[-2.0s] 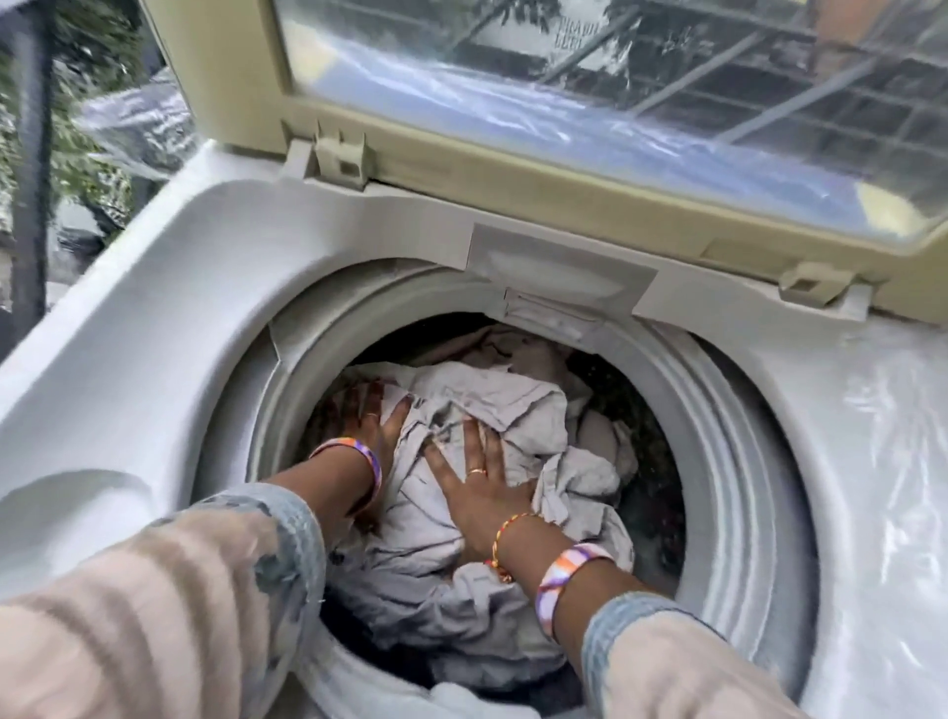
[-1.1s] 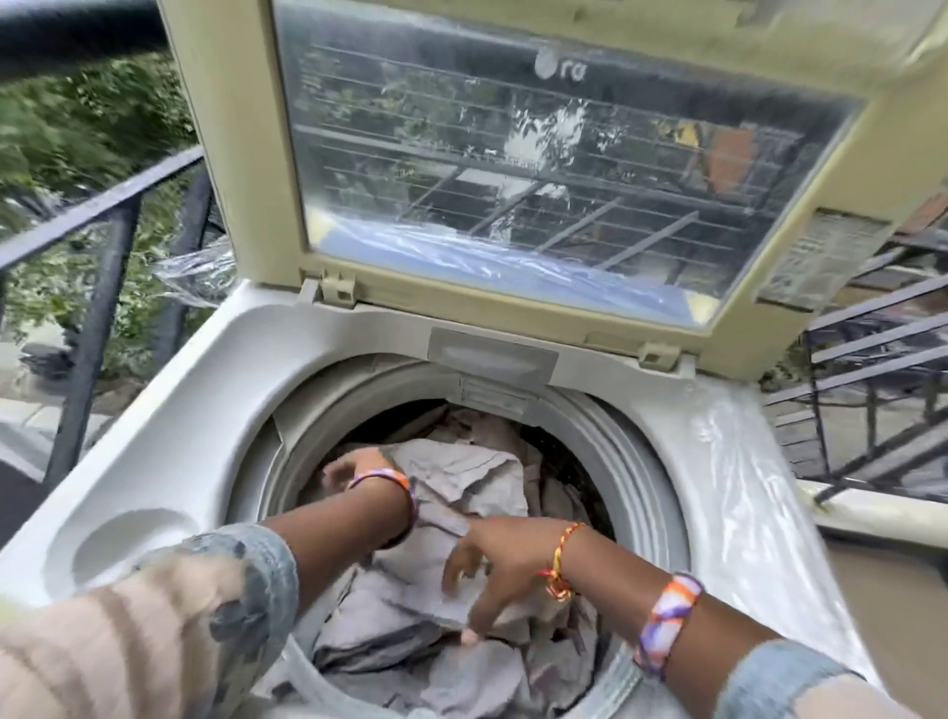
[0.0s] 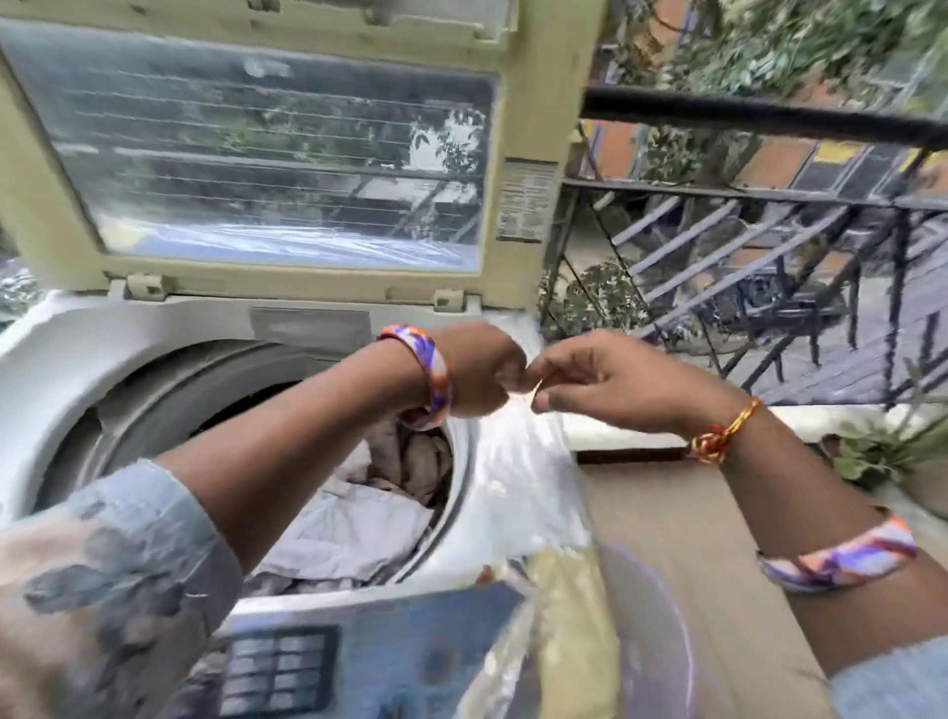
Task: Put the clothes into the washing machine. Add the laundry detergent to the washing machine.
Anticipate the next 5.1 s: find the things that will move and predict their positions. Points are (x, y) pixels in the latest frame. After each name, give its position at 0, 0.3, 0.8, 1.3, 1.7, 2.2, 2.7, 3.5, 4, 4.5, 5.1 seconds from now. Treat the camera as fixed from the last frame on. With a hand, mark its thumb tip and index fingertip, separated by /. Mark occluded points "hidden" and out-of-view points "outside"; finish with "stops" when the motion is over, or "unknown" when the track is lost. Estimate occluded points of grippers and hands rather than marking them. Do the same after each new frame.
yellow bowl of detergent powder: hidden hidden outside outside outside outside (917, 568) (324, 341) (202, 373) (177, 366) (178, 370)
left hand: (502, 380)/(514, 383) (746, 461)/(724, 446) (755, 703)/(739, 685) outside outside outside outside (221, 291)/(280, 321) (88, 363)/(190, 372) (71, 350)/(152, 364) (65, 353)/(139, 375)
right hand: (531, 405)/(519, 402) (735, 489)/(718, 485) (789, 718)/(775, 708) outside outside unknown

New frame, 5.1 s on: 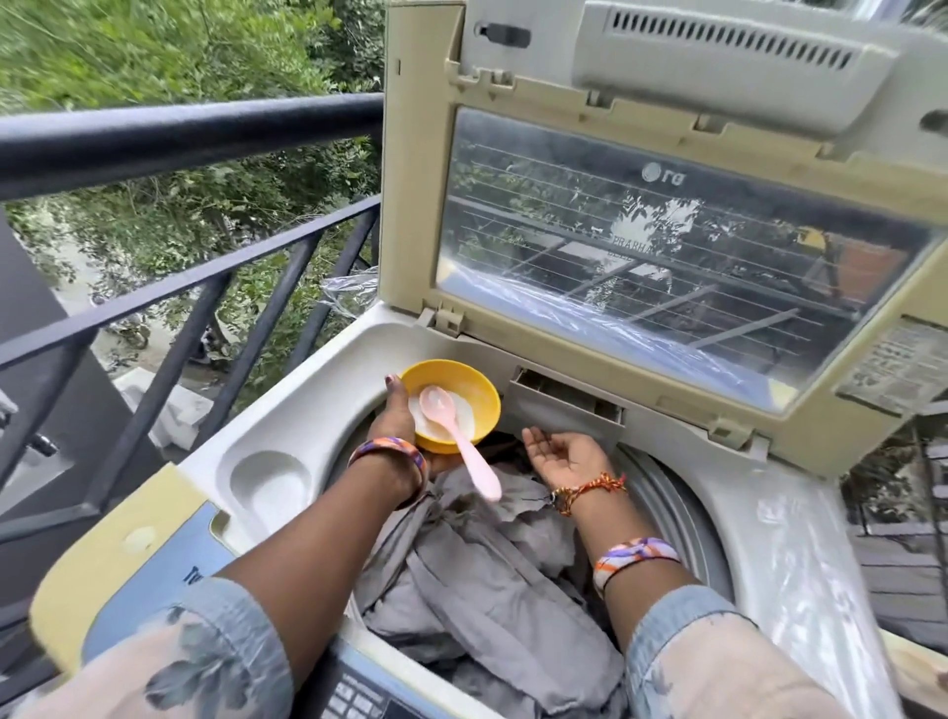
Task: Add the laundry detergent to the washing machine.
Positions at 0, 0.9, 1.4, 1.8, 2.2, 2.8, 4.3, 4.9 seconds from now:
yellow bowl of detergent powder: (447, 405) (449, 401) (436, 387) (452, 379) (470, 382) (489, 396) (481, 392) (481, 385)
pink plastic spoon: (461, 440) (461, 440) (454, 432) (481, 396) (495, 402) (529, 426) (566, 422) (578, 413)
grey detergent drawer: (563, 406) (565, 411) (577, 420) stops
left hand: (394, 371)/(422, 400) (408, 380)/(431, 400) (401, 385)/(403, 383) (399, 353)/(413, 363) (408, 349)/(438, 369) (441, 359)/(462, 370) (450, 368)/(462, 389) (446, 362)/(468, 380)
right hand: (546, 441)/(543, 425) (546, 465)/(537, 438) (466, 448)/(467, 473) (538, 416)/(524, 418) (544, 430)/(537, 430) (572, 448)/(579, 449) (621, 443)/(609, 439) (628, 435)/(612, 441)

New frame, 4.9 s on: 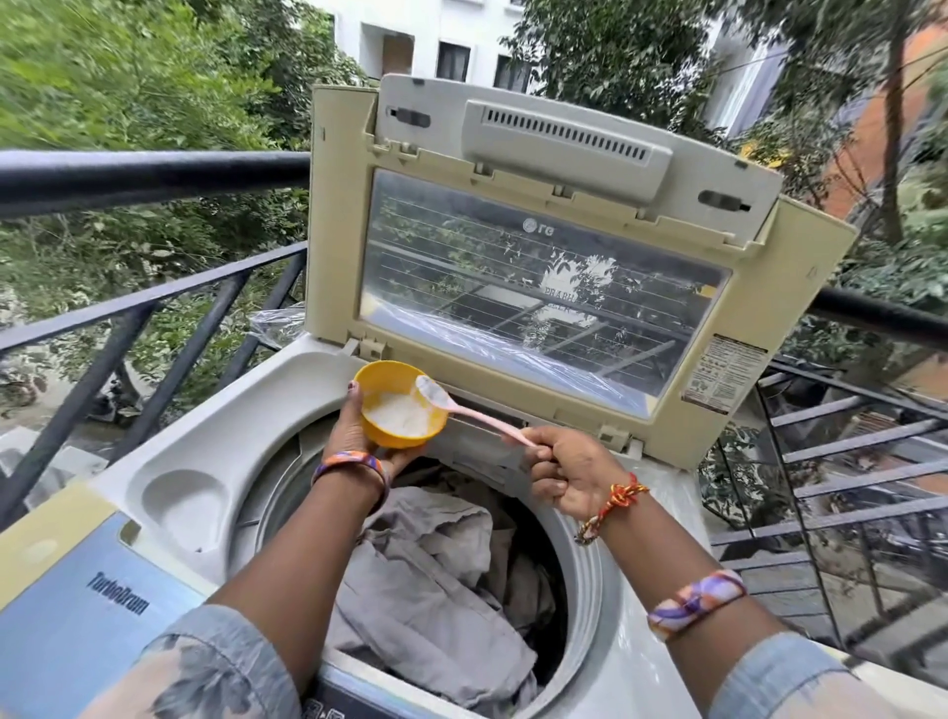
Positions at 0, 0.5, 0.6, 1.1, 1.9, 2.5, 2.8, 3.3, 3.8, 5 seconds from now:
yellow bowl of detergent powder: (398, 403) (398, 405) (398, 404) (399, 401) (423, 393) (424, 381) (418, 386) (423, 401) (413, 402) (401, 394)
pink plastic spoon: (474, 415) (530, 423) (530, 423) (524, 417) (479, 399) (446, 387) (473, 398) (449, 435) (464, 416) (524, 417)
left hand: (362, 378)/(385, 397) (362, 381)/(378, 408) (361, 380)/(380, 406) (361, 377)/(382, 405) (396, 380)/(402, 381) (386, 370)/(409, 377) (389, 375)/(404, 382) (402, 380)/(405, 389) (380, 376)/(393, 397) (366, 373)/(376, 395)
right hand: (522, 437)/(506, 441) (567, 445)/(554, 445) (567, 444)/(554, 442) (563, 433)/(548, 426) (510, 416)/(503, 406) (490, 415)/(480, 391) (508, 428)/(499, 414) (489, 451)/(474, 449) (509, 447)/(505, 443) (566, 436)/(551, 422)

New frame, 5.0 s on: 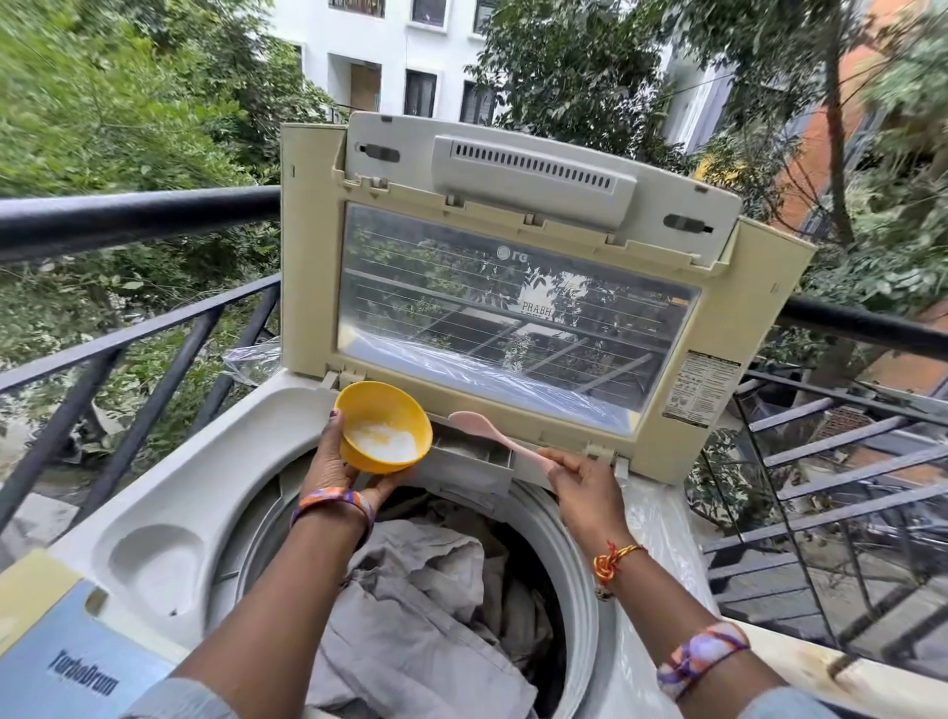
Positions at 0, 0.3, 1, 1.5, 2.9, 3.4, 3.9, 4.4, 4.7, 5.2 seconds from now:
yellow bowl of detergent powder: (382, 427) (383, 428) (427, 456) (361, 446) (369, 445) (480, 469) (807, 606) outside outside outside
pink plastic spoon: (508, 442) (508, 422) (456, 473) outside stops
left hand: (345, 409)/(356, 430) (348, 409)/(357, 429) (388, 427)/(417, 457) (315, 434)/(354, 441) (325, 427)/(358, 446) (434, 441)/(461, 469) (765, 565)/(774, 611) outside outside outside
right hand: (551, 459)/(535, 446) (554, 448)/(538, 436) (512, 463)/(492, 459) (500, 508)/(493, 511) (475, 499)/(461, 484) (496, 519)/(494, 506) (915, 703)/(915, 718) outside outside outside

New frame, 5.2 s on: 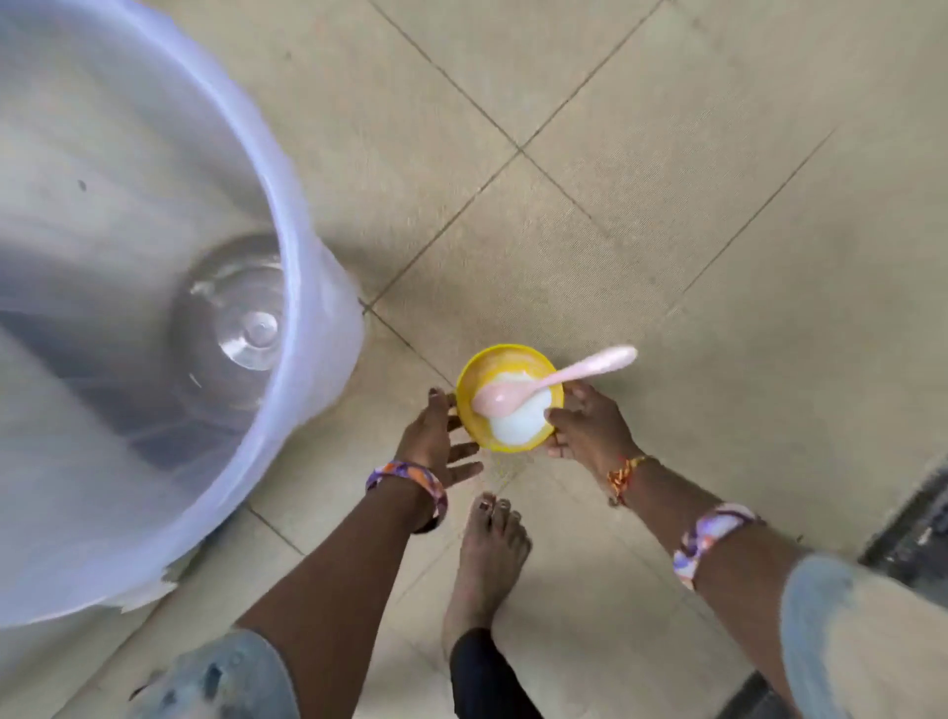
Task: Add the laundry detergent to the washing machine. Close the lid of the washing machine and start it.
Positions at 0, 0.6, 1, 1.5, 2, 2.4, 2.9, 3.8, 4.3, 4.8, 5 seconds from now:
yellow bowl of detergent powder: (510, 397) (466, 304) (440, 300) (440, 300) hidden hidden hidden hidden hidden hidden hidden
left hand: (437, 387)/(468, 397) (439, 333)/(450, 338) (405, 472)/(408, 489) outside/(137, 677) unknown
right hand: (548, 417)/(536, 385) (505, 333)/(495, 306) (461, 488)/(435, 475) outside/(143, 574) unknown

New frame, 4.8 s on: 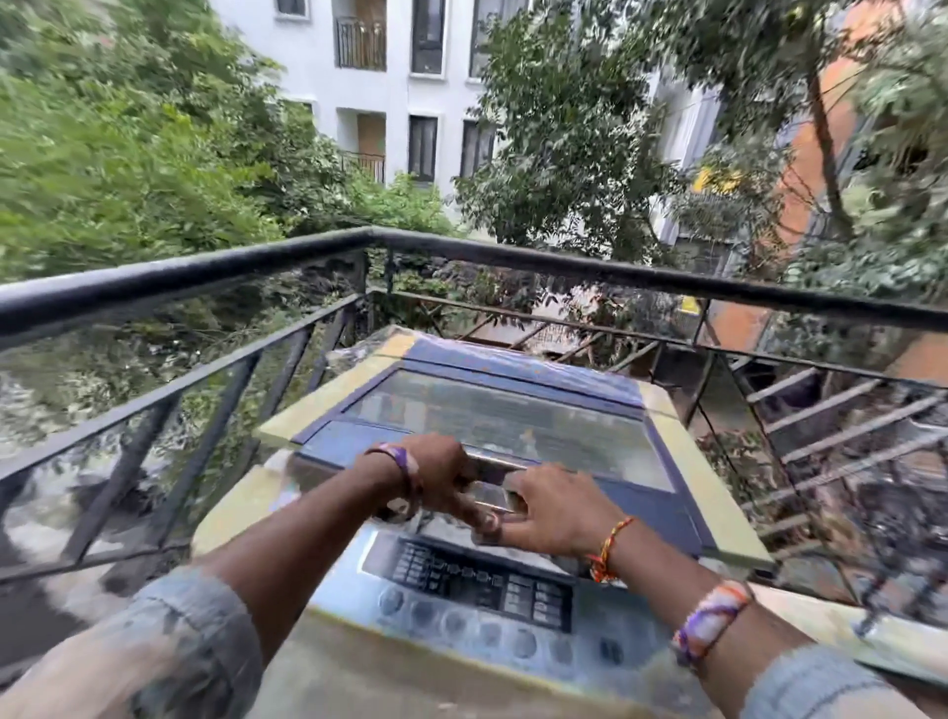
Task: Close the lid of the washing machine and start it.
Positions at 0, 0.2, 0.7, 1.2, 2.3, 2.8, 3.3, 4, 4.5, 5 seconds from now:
washing machine lid with window: (504, 437) (504, 449) (495, 444) (492, 452) stops
left hand: (485, 521)/(442, 500) (485, 515)/(454, 515) (481, 526)/(452, 531) (482, 516)/(462, 522) (372, 513)/(363, 471) (371, 511)/(363, 466) (372, 510)/(363, 466) (373, 509)/(364, 465) (370, 507)/(364, 482) (453, 469)/(499, 510)
right hand: (470, 534)/(524, 517) (465, 533)/(513, 537) (472, 529)/(509, 546) (472, 529)/(519, 553) (649, 669)/(636, 632) (641, 655)/(655, 629) (603, 690)/(615, 639) (601, 687)/(617, 636) (606, 685)/(629, 621) (504, 527)/(468, 537)

